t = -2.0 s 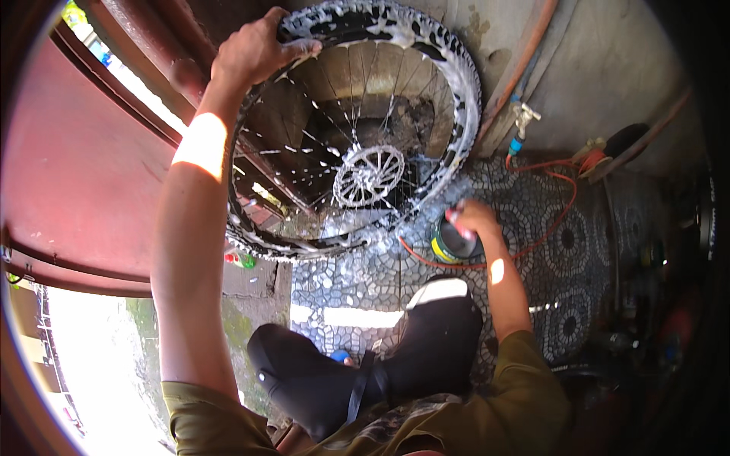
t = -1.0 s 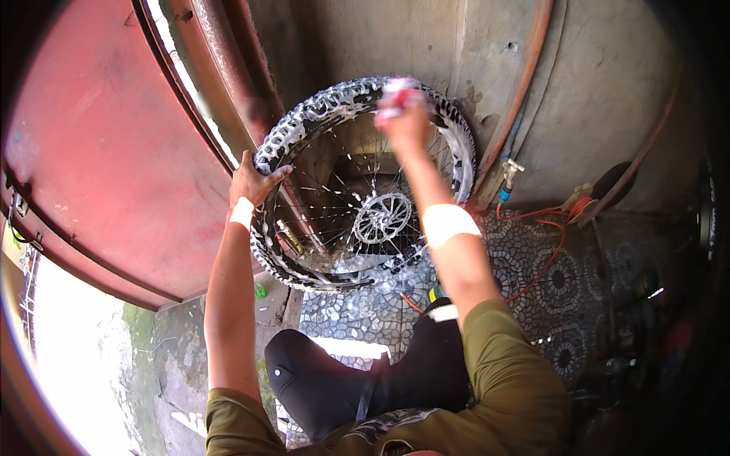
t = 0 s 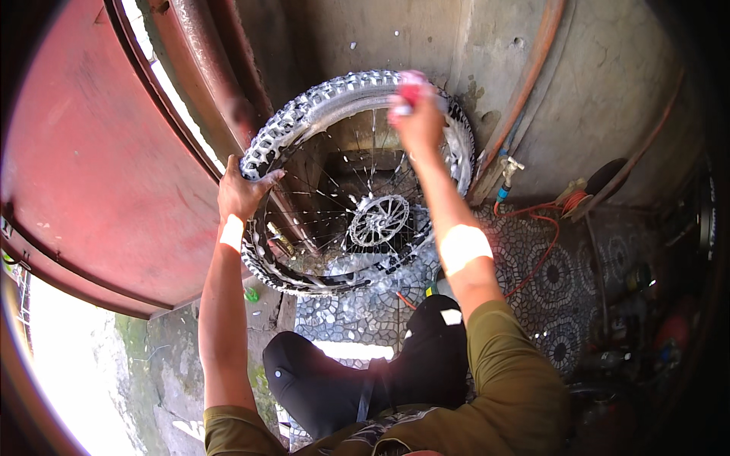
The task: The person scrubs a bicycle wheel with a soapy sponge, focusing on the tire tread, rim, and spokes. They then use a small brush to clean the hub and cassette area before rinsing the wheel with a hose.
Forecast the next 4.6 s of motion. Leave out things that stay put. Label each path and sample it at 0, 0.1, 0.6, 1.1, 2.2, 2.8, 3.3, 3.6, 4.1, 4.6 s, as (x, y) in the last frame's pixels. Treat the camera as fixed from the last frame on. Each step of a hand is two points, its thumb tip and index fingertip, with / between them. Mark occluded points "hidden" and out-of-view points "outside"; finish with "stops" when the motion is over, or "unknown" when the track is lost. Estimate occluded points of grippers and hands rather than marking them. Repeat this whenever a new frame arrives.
red scrub brush: (407, 96) (314, 99) (289, 123) (338, 97) (372, 97) (360, 96) (332, 107) (459, 189) (479, 246) (436, 102)
left hand: (281, 173)/(243, 163) (277, 174)/(239, 165) (275, 175)/(238, 163) (267, 177)/(230, 163) (272, 176)/(236, 164) (272, 187)/(241, 166) (268, 223)/(235, 206) (271, 262)/(252, 239) (333, 109)/(324, 63) (302, 137)/(272, 106)
right hand: (398, 97)/(406, 87) (315, 104)/(329, 91) (294, 131)/(302, 114) (341, 102)/(353, 87) (377, 103)/(391, 87) (355, 95)/(366, 89) (321, 118)/(341, 101) (455, 179)/(467, 168) (469, 247)/(482, 235) (437, 95)/(452, 95)

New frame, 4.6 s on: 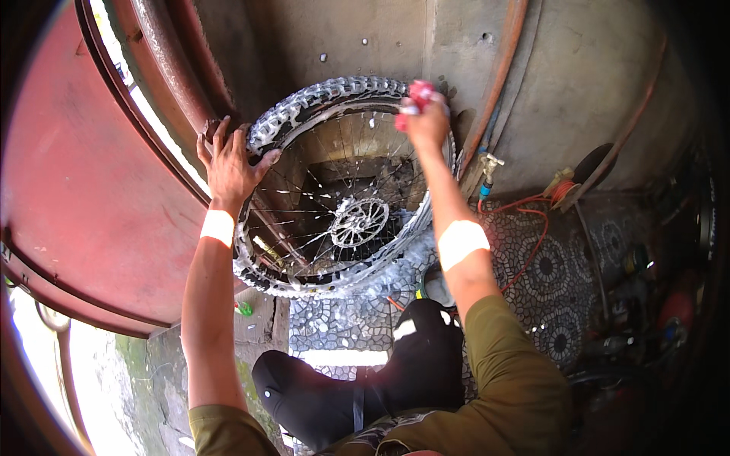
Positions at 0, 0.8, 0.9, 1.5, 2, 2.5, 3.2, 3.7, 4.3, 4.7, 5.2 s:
soapy bicycle wheel with knobby tire: (351, 210) (344, 210) (360, 206) (363, 205) (372, 202) (369, 201) (341, 207) (347, 205) (358, 206) (353, 205) (362, 203)
red scrub brush: (414, 104) (302, 114) (450, 114) (456, 128) (471, 154) (466, 168) (420, 126) (424, 126) (447, 287) (448, 285) (454, 152)
left hand: (283, 149)/(252, 121) (273, 154)/(244, 127) (289, 149)/(260, 118) (292, 147)/(265, 116) (294, 145)/(268, 115) (286, 145)/(261, 117) (255, 160)/(231, 130) (262, 153)/(237, 125) (267, 147)/(244, 117) (262, 151)/(236, 123) (273, 149)/(250, 119)
right hand: (415, 97)/(430, 96) (308, 118)/(319, 106) (434, 108)/(448, 93) (450, 125)/(467, 110) (465, 149)/(485, 141) (460, 156)/(484, 148) (412, 126)/(436, 117) (415, 124)/(441, 115) (442, 280)/(448, 278) (444, 283)/(449, 280) (446, 152)/(467, 140)

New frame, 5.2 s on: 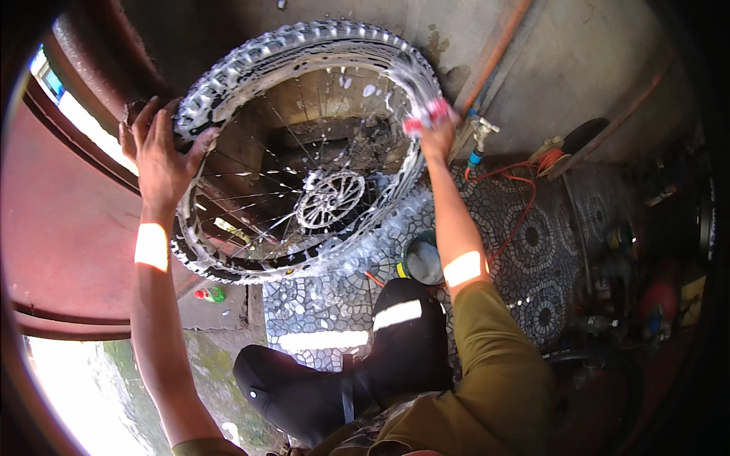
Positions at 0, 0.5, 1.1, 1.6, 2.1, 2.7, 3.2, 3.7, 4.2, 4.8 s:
soapy bicycle wheel with knobby tire: (321, 187) (318, 187) (313, 190) (303, 192) (290, 196) (300, 194) (309, 192) (311, 191) (321, 191) (316, 200)
red scrub brush: (427, 116) (429, 122) (416, 92) (405, 99) (373, 85) (328, 64) (319, 63) (366, 60) (432, 149) (429, 155)
left hand: (207, 132)/(176, 100) (208, 133)/(177, 102) (207, 135)/(175, 104) (194, 143)/(163, 112) (189, 146)/(154, 119) (204, 141)/(168, 112) (213, 134)/(178, 104) (212, 132)/(177, 103) (217, 129)/(178, 95) (198, 198)/(163, 153)
right hand: (417, 116)/(442, 103) (419, 123)/(448, 113) (403, 94)/(433, 78) (396, 104)/(425, 91) (368, 83)/(385, 67) (315, 58)/(334, 42) (310, 70)/(310, 44) (359, 67)/(374, 39) (427, 141)/(445, 129) (411, 266)/(414, 260)

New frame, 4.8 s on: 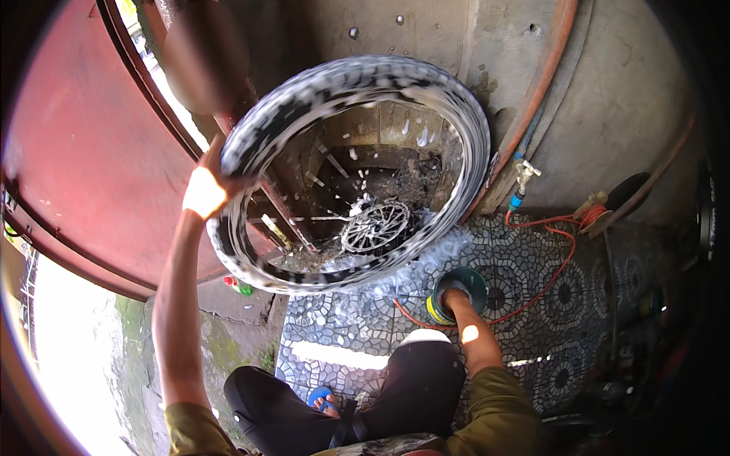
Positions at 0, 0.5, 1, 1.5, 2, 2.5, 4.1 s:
soapy bicycle wheel with knobby tire: (365, 211) (360, 210) (355, 209) (352, 209) (356, 209) (354, 209) (345, 218)
red scrub brush: (480, 192) (476, 197) (317, 96) (284, 104) (290, 106) (288, 111) (481, 281)
left hand: (256, 181)/(233, 136) (280, 124)/(244, 88) (258, 173)/(227, 159) (259, 171)/(227, 155) (257, 172)/(224, 157) (257, 172)/(225, 156) (273, 171)/(228, 152)
right hand: (444, 303)/(448, 298) (475, 192)/(480, 172) (315, 106)/(321, 76) (306, 107)/(313, 87) (306, 111)/(311, 86) (304, 107)/(311, 88) (468, 275)/(474, 271)

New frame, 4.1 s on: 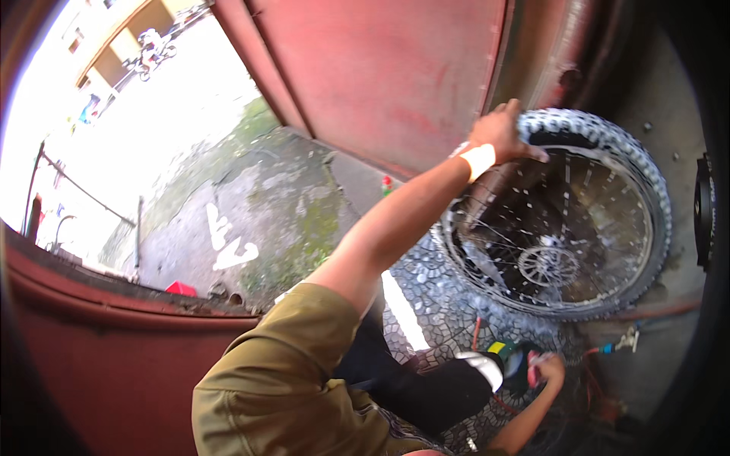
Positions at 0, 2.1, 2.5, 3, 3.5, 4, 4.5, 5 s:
soapy bicycle wheel with knobby tire: (549, 249) (554, 246) (555, 243) (561, 251) stops
red scrub brush: (534, 368) (645, 261) (651, 203) (658, 241) (663, 243) (661, 258) (651, 266) (644, 273)
left hand: (539, 162)/(511, 106) (546, 145)/(535, 97) (536, 147)/(506, 98) (541, 149)/(514, 104) (542, 148)/(513, 100) (541, 148)/(517, 107) (538, 144)/(514, 102) (536, 144)/(520, 106)
right hand: (533, 355)/(537, 357) (644, 261)/(660, 261) (652, 194)/(659, 198) (658, 236)/(669, 243) (664, 240)/(672, 242) (654, 253)/(675, 262) (643, 262)/(662, 267) (640, 264)/(655, 272)

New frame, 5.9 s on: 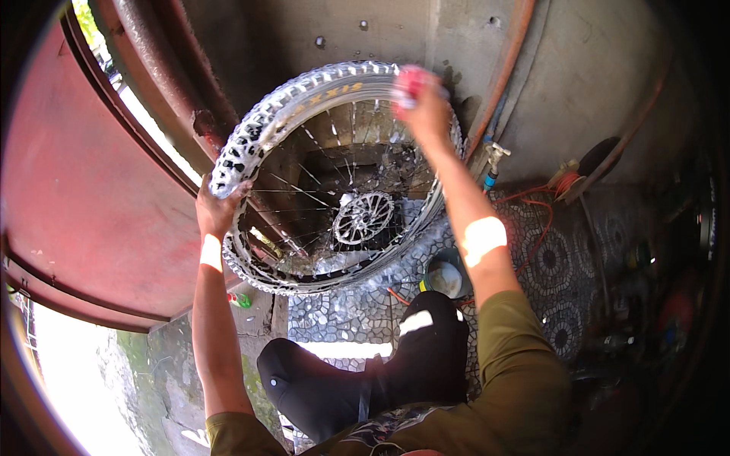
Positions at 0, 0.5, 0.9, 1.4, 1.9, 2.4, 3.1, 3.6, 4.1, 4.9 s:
soapy bicycle wheel with knobby tire: (355, 205) (360, 203) (352, 207) (353, 205) (361, 203) (355, 211) (318, 225) (334, 216) stops
red scrub brush: (409, 91) (415, 88) (332, 92) (359, 81) (455, 178) (273, 137) (319, 98) (388, 112) (416, 135) (420, 220)
left hand: (249, 184)/(213, 171) (254, 179)/(217, 167) (240, 187)/(217, 175) (241, 185)/(217, 171) (253, 182)/(227, 167) (256, 201)/(217, 180) (224, 173)/(190, 159) (240, 162)/(211, 151) (238, 164)/(212, 153) (225, 161)/(207, 151)
right hand: (401, 87)/(408, 80) (405, 84)/(411, 77) (340, 98)/(351, 87) (358, 96)/(369, 65) (454, 166)/(466, 168) (273, 147)/(280, 120) (320, 85)/(327, 99) (393, 120)/(378, 101) (424, 145)/(414, 122) (418, 212)/(429, 209)

